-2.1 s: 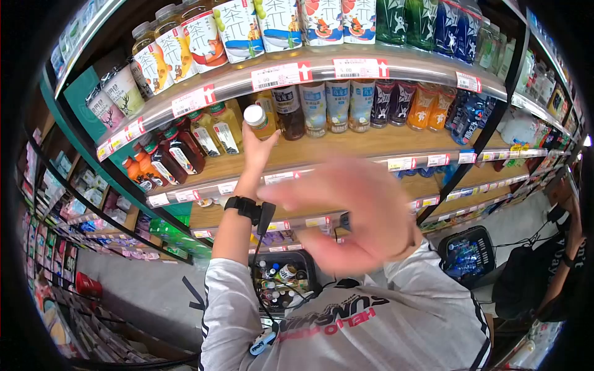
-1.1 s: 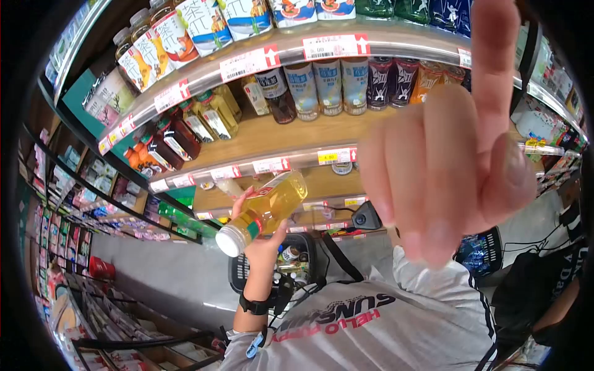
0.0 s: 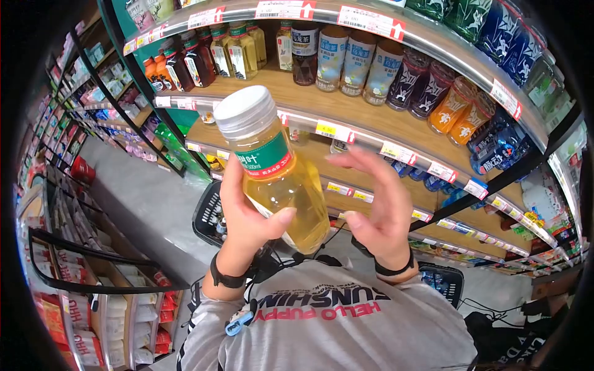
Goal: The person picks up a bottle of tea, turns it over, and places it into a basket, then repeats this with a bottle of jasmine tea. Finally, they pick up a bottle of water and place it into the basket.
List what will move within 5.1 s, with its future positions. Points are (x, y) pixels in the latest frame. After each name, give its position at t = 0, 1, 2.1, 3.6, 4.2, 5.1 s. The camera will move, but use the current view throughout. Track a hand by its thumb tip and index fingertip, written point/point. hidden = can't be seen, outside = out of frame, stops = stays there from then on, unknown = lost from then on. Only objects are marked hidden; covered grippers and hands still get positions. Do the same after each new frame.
yellow jasmine tea bottle with white cap: (278, 181) (268, 126) (145, 125) (129, 133) (128, 134) (172, 113)
left hand: (293, 206)/(257, 142) (245, 151)/(238, 100) (122, 118)/(145, 101) (127, 125)/(148, 113) (128, 129)/(145, 117) (149, 112)/(175, 100)
right hand: (332, 225)/(346, 148) (290, 152)/(291, 109) (149, 183)/(144, 120) (121, 193)/(122, 144) (114, 188)/(118, 146) (194, 159)/(195, 126)

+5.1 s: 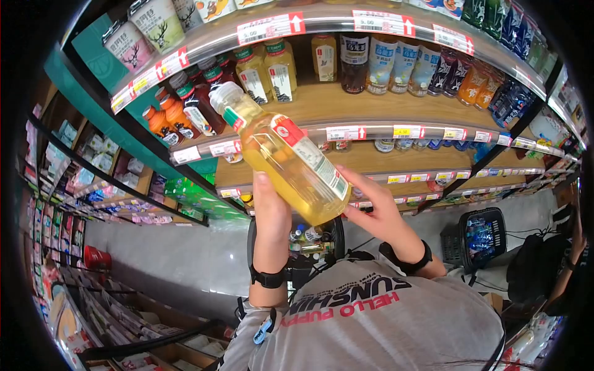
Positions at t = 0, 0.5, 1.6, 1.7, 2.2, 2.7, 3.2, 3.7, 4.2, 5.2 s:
yellow jasmine tea bottle with white cap: (288, 162) (331, 142) (366, 168) (372, 166) (411, 158) (443, 164) (494, 172) (499, 179) (502, 180) (480, 184)
left hand: (251, 171)/(270, 145) (348, 166)/(316, 133) (312, 168)/(357, 136) (322, 165)/(363, 134) (361, 154)/(415, 128) (423, 155)/(426, 136) (525, 183)/(475, 127) (526, 200)/(490, 141) (532, 201)/(493, 142) unknown
right hand: (347, 209)/(341, 171) (383, 187)/(382, 153) (418, 235)/(417, 205) (403, 242)/(403, 209) (409, 228)/(398, 193) (454, 213)/(446, 197) (478, 226)/(472, 211) (480, 234)/(475, 217) (484, 233)/(478, 216) (487, 232)/(481, 220)

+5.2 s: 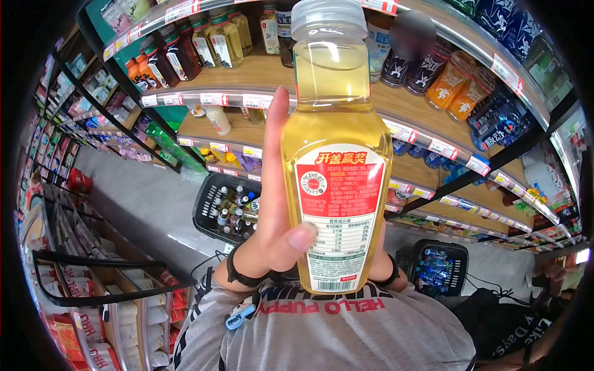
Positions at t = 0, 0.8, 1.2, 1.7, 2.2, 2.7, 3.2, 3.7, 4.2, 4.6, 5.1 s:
yellow jasmine tea bottle with white cap: (335, 172) (335, 168) (334, 169) (300, 156) (239, 134) (200, 86) (235, 55) (252, 47) (259, 41) (264, 39) (265, 44)
right hand: (324, 244)/(324, 223) (319, 244)/(321, 221) (317, 239)/(315, 215) (290, 221)/(287, 198) (240, 191)/(241, 172) (241, 140)/(250, 102) (241, 82)/(262, 44) (251, 69)/(268, 42) (263, 90)/(277, 68) (265, 91)/(278, 72) (409, 194)/(407, 182)

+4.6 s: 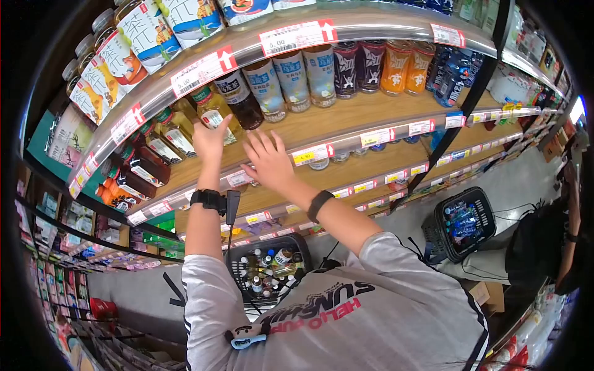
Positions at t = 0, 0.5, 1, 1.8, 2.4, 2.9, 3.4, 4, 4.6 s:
smartphone with black screen: hidden hidden (500, 205) (371, 223) (372, 220) (384, 242) (382, 269) hidden hidden
left hand: (231, 116)/(203, 124) (244, 199)/(238, 188) (298, 234)/(302, 227) (345, 228)/(347, 200) (371, 236)/(372, 227) (359, 265)/(358, 270) (368, 276)/(361, 277) (370, 267)/(360, 270) (355, 276)/(356, 274)
right hand: (246, 166)/(247, 143) (414, 185)/(407, 175) (469, 214)/(471, 202) (391, 234)/(391, 230) (380, 228)/(365, 230) (388, 253)/(387, 245) (403, 275)/(393, 269) (373, 289)/(371, 280) (359, 268)/(361, 272)

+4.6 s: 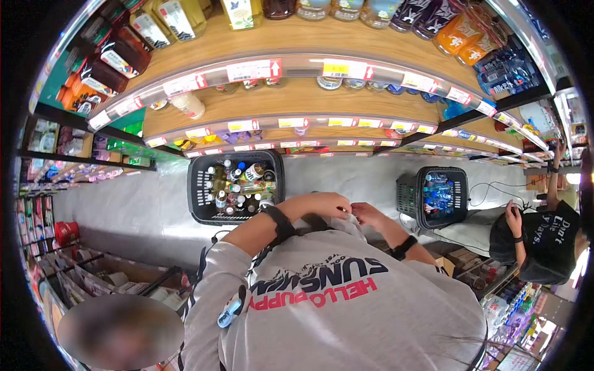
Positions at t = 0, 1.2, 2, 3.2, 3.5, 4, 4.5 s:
left hand: (345, 218)/(345, 216) (308, 270)/(310, 257) (155, 367)/outside (382, 308)/(387, 306) (385, 303)/(389, 303) (365, 292)/(368, 293) (341, 325)/(345, 325)
right hand: (349, 210)/(348, 214) (372, 219)/(372, 218) (341, 245)/(342, 242) (375, 274)/(378, 267) (445, 343)/(454, 330) unknown

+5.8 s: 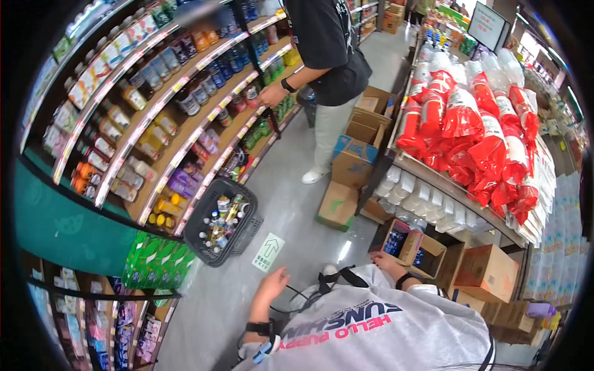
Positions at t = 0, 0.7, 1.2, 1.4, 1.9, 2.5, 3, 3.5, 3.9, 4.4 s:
left hand: (288, 278)/(286, 269) (299, 325)/(293, 314) (349, 300)/(341, 289) (373, 278)/(365, 269) (382, 232)/(375, 222) (333, 190)/(329, 182) (285, 161)/(281, 159) (265, 97)/(263, 98) (300, 62)/(299, 63) (316, 43)/(316, 44)
right hand: (373, 259)/(372, 259) (396, 298)/(394, 298) (409, 263)/(405, 264) (420, 242)/(417, 243) (405, 167)/(403, 163) (403, 168)/(403, 171) (329, 163)/(329, 164) (325, 124)/(325, 128) (343, 118)/(344, 122) (369, 81)/(370, 83)

